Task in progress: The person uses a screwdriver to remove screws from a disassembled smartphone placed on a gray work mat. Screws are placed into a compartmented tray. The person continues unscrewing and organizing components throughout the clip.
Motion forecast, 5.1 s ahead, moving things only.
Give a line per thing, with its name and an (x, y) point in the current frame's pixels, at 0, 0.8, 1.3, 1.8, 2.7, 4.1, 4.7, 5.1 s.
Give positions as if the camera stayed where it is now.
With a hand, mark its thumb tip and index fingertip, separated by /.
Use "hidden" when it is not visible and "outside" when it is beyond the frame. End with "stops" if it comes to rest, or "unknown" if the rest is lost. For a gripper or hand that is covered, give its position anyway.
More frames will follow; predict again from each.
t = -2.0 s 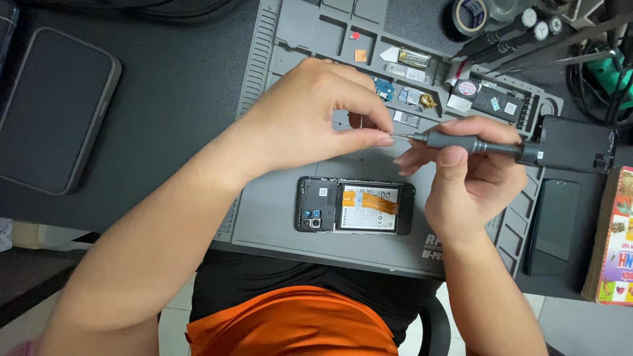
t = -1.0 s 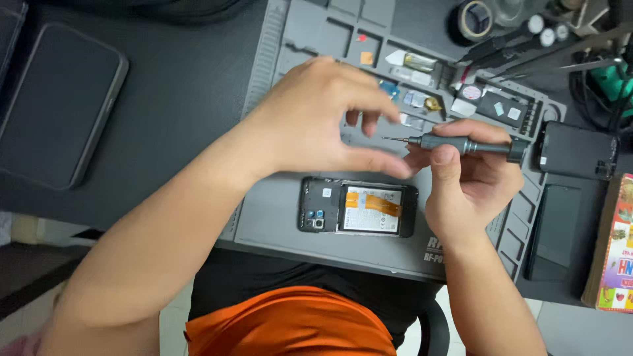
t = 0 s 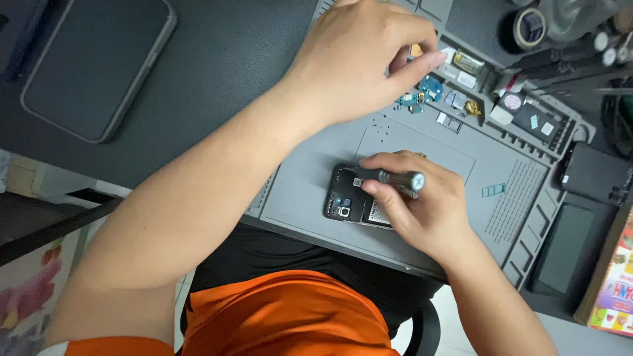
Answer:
gray precision screwdriver: (388, 177) (393, 170) (390, 170) (383, 187) (351, 172) (442, 132) (457, 155) (419, 210)
left hand: (437, 59)/(421, 64) (438, 68)/(417, 72) (439, 71)/(420, 74) (439, 63)/(425, 71) (427, 53)/(405, 68) (427, 70)/(415, 74) (428, 69)/(410, 74) (430, 74)/(410, 78)
right hand: (367, 183)/(366, 166) (377, 174)/(377, 161) (373, 174)/(374, 163) (355, 187)/(352, 172) (356, 185)/(382, 176) (419, 132)/(418, 134) (431, 155)/(426, 147) (398, 213)/(399, 202)

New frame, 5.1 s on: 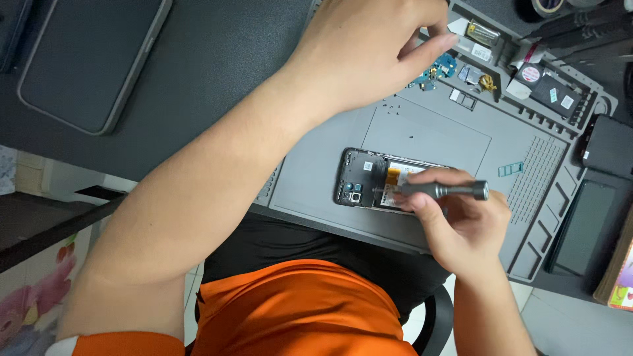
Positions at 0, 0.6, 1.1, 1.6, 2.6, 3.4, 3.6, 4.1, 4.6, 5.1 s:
gray precision screwdriver: (435, 190) (427, 209) (422, 211) (380, 213) (380, 216) (458, 102) (497, 93) (565, 102) (570, 110) (576, 130)
left hand: (447, 41)/(424, 48) (444, 46)/(426, 52) (444, 47)/(427, 52) (442, 46)/(419, 54) (437, 57)/(401, 68) (435, 45)/(422, 53) (449, 59)/(440, 66) (484, 120)/(478, 110) (485, 115)/(477, 112) (484, 126)/(480, 120)
right hand: (414, 193)/(414, 182) (408, 211)/(411, 203) (403, 211)/(410, 205) (396, 221)/(393, 215) (385, 230)/(409, 231) (435, 102)/(437, 97) (474, 89)/(470, 86) (569, 106)/(533, 93) (565, 113)/(534, 102) (567, 137)/(545, 118)

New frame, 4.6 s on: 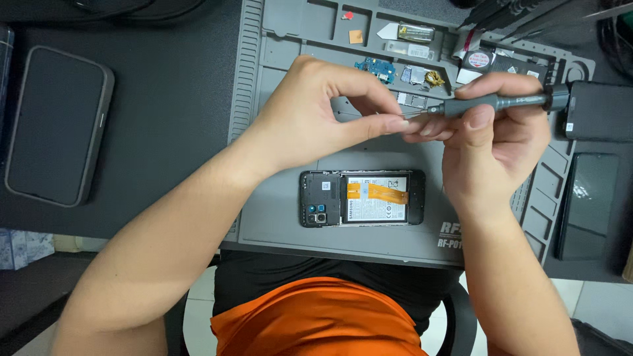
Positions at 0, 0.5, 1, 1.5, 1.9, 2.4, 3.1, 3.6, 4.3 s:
gray precision screwdriver: (493, 104) (499, 124) (494, 118) (480, 216) (474, 234) (466, 240) (475, 233) (472, 229) (472, 227)
left hand: (405, 126)/(399, 124) (408, 137)/(403, 131) (411, 143)/(408, 123) (324, 228)/(322, 182) (325, 228)/(317, 184) stops
right hand: (478, 111)/(465, 98) (482, 136)/(475, 113) (473, 126)/(468, 109) (467, 217)/(461, 207) (462, 236)/(461, 225) (453, 236)/(456, 228) (463, 231)/(464, 221) (460, 227)/(462, 217) (459, 223)/(458, 214)

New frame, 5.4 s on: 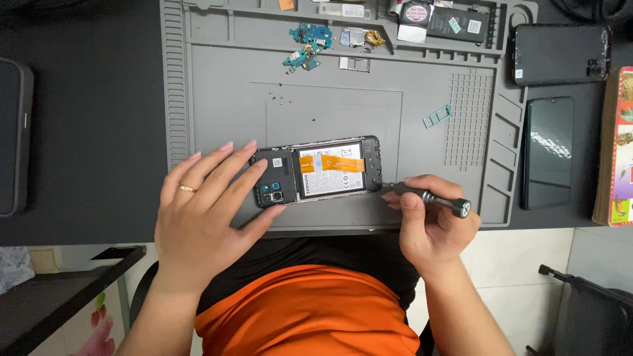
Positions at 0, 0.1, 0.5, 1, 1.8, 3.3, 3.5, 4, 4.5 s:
gray precision screwdriver: (425, 196) (425, 196) (424, 196) (420, 199) (426, 193) (422, 190) (420, 187) (394, 170) (379, 162)
opened smartphone with exposed battery: (316, 171) (316, 171) (316, 171) (316, 171) (316, 171) (313, 170) (314, 170) (316, 176) (302, 185)
left hand: (282, 202)/(264, 163) (282, 201)/(263, 164) (281, 200)/(264, 163) (282, 201)/(263, 164) (281, 200)/(263, 165) (384, 218)/(371, 176) (381, 214)/(372, 176) (310, 206)/(300, 171) (271, 199)/(247, 155)
right hand: (411, 193)/(414, 187) (411, 193)/(414, 187) (410, 192)/(413, 186) (405, 195)/(411, 186) (411, 190)/(415, 181) (407, 187)/(412, 177) (403, 183)/(410, 175) (391, 182)/(392, 158) (379, 158)/(416, 153)

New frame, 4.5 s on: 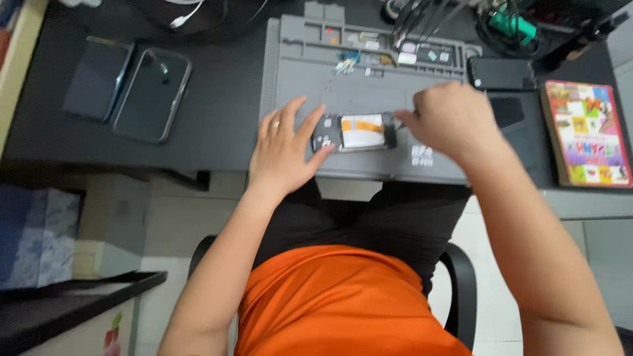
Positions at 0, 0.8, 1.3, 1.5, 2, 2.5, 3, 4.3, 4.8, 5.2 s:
gray precision screwdriver: (404, 124) (414, 123) (423, 126) (436, 124) (442, 130) (438, 134) (433, 131) (391, 80) (440, 92) (392, 86)
left hand: (330, 148)/(322, 108) (331, 147)/(325, 114) (331, 148)/(324, 121) (330, 142)/(325, 117) (324, 138)/(323, 126) (326, 145)/(326, 132) (322, 139)/(322, 133) (357, 42)/(359, 36) (376, 79)/(381, 77) (351, 36)/(362, 31)
right hand: (404, 118)/(427, 117) (410, 127)/(418, 113) (421, 132)/(419, 124) (420, 123)/(424, 125) (432, 128)/(433, 125) (427, 131)/(428, 129) (422, 128)/(422, 127) (376, 88)/(380, 97) (430, 88)/(425, 91) (384, 87)/(381, 86)

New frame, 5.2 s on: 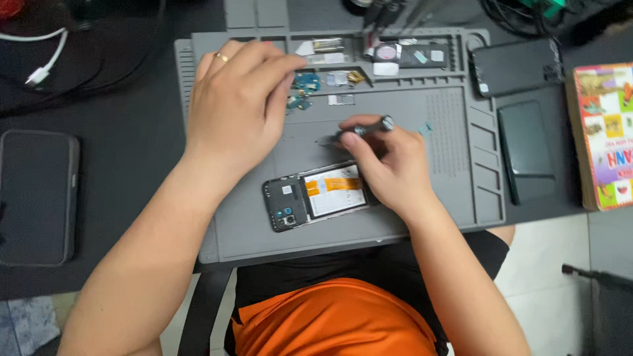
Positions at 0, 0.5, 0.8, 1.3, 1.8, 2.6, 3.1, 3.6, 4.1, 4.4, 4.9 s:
gray precision screwdriver: (358, 132) (368, 130) (398, 124) (399, 127) (402, 129) (419, 157) (404, 162) (377, 158) (366, 164) (366, 165) hidden
opened smartphone with exposed battery: (321, 194) (321, 194) (321, 194) (321, 194) (321, 194) (321, 194) (324, 196) (319, 199) (319, 199) (331, 199) (334, 193)
tiny black screw: (315, 141) (321, 142) (340, 133) (344, 136) (345, 138) hidden hidden hidden hidden hidden hidden
left hand: (287, 77)/(302, 65) (309, 110)/(327, 104) (340, 147)/(336, 128) (344, 142)/(340, 140) (344, 141)/(339, 142) (341, 170)/(328, 153) (340, 202)/(340, 172) (317, 126)/(304, 110) (319, 147)/(315, 136) (349, 200)/(340, 167) (346, 216)/(342, 155)
right hand: (348, 135)/(344, 130) (357, 135)/(353, 127) (385, 125)/(379, 120) (387, 128)/(379, 126) (388, 129)/(381, 126) (405, 154)/(401, 154) (388, 162)/(391, 158) (373, 173)/(376, 146) (357, 169)/(390, 159) (355, 175)/(392, 164) (382, 174)/(386, 162)

